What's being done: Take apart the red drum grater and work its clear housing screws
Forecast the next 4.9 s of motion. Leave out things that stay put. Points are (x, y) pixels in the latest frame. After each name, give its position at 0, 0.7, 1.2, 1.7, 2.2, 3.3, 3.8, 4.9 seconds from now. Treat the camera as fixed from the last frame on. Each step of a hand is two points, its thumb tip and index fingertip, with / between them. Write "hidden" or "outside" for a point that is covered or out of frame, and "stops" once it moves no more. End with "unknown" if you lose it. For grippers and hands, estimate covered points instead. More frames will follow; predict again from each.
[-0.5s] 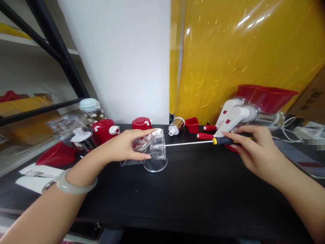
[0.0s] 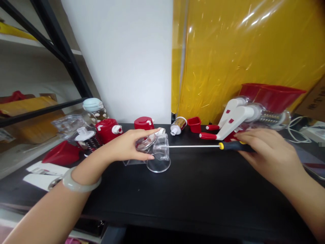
clear plastic grater housing: (154, 150) (153, 149) (153, 150) (153, 150) (152, 149) (150, 128) (147, 125) (144, 117)
black and yellow screwdriver: (221, 146) (219, 143) (219, 143) (219, 141) (215, 141) (221, 140) (216, 141) (213, 140)
left hand: (152, 158)/(160, 129) (151, 158)/(160, 129) (151, 158)/(160, 130) (151, 158)/(160, 130) (150, 158)/(159, 129) (148, 138)/(148, 117) (143, 133)/(152, 125) (137, 127)/(147, 123)
right hand: (238, 145)/(234, 140) (236, 144)/(236, 130) (244, 142)/(239, 137) (249, 138)/(241, 130) (237, 145)/(233, 127) (253, 137)/(235, 131) (234, 146)/(229, 134) (231, 145)/(225, 138)

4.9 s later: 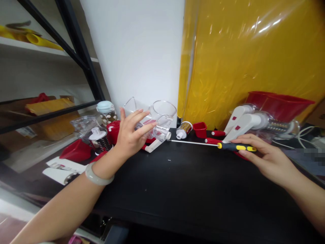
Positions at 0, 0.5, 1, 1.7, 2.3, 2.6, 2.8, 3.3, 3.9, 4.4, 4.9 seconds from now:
clear plastic grater housing: (154, 121) (158, 126) (159, 127) (161, 131) (160, 131) (162, 134) stops
black and yellow screwdriver: (219, 146) (218, 146) (219, 145) (224, 143) (223, 142) (229, 143) (229, 146) (231, 141) (227, 140) (227, 144) (231, 144)
left hand: (147, 129)/(157, 126) (152, 132)/(160, 124) (156, 135)/(160, 123) (158, 138)/(162, 123) (157, 139)/(161, 121) (161, 142)/(163, 123) (160, 142)/(163, 122) (163, 144)/(164, 122) (161, 142)/(164, 122) (160, 141)/(163, 121) (163, 144)/(165, 123)
right hand: (237, 151)/(231, 144) (235, 150)/(229, 144) (237, 150)/(230, 144) (239, 149)/(240, 137) (248, 147)/(246, 137) (259, 144)/(251, 129) (262, 144)/(247, 141) (254, 143)/(257, 129) (252, 148)/(258, 138) (252, 145)/(247, 141) (259, 142)/(252, 135)

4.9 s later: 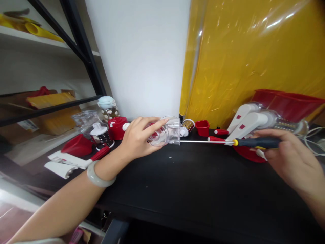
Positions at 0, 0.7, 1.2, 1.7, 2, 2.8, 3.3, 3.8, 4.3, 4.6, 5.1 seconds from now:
black and yellow screwdriver: (235, 142) (235, 142) (234, 139) (233, 138) (232, 138) (234, 140) (230, 141) (229, 142) (230, 146) (228, 143) (232, 148)
right hand: (267, 141)/(258, 134) (274, 143)/(262, 131) (259, 145)/(260, 128) unknown

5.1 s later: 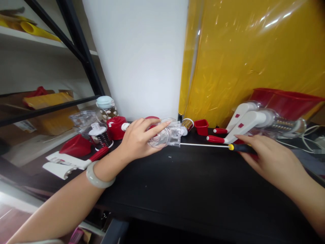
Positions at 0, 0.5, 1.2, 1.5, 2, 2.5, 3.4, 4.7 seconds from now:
right hand: (239, 151)/(236, 137) (238, 150)/(234, 142) (235, 156)/(235, 144) (236, 152)/(234, 142) (238, 153)/(235, 143) (235, 153)/(234, 142) (237, 153)/(240, 148) (241, 149)/(239, 144)

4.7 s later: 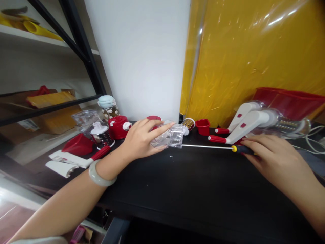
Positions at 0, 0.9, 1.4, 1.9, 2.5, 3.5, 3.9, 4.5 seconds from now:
black and yellow screwdriver: (234, 148) (232, 148) (230, 146) (228, 146) (232, 150) (229, 151) (231, 151) (227, 149)
right hand: (243, 149)/(241, 144) (245, 150)/(241, 141) (239, 153)/(237, 139) (241, 150)/(238, 143) (239, 155)/(240, 146) (238, 155)/(234, 145) (237, 156)/(239, 148) (234, 156)/(234, 147)

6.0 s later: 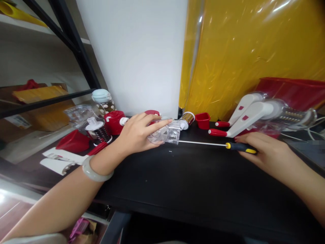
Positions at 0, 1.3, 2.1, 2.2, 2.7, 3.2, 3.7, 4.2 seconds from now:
right hand: (238, 149)/(238, 146) (234, 152)/(230, 144) (236, 151)/(229, 141) (237, 150)/(230, 141) (246, 146)/(246, 137) (246, 141)/(239, 139) (251, 139)/(242, 143) (239, 147)/(235, 135)

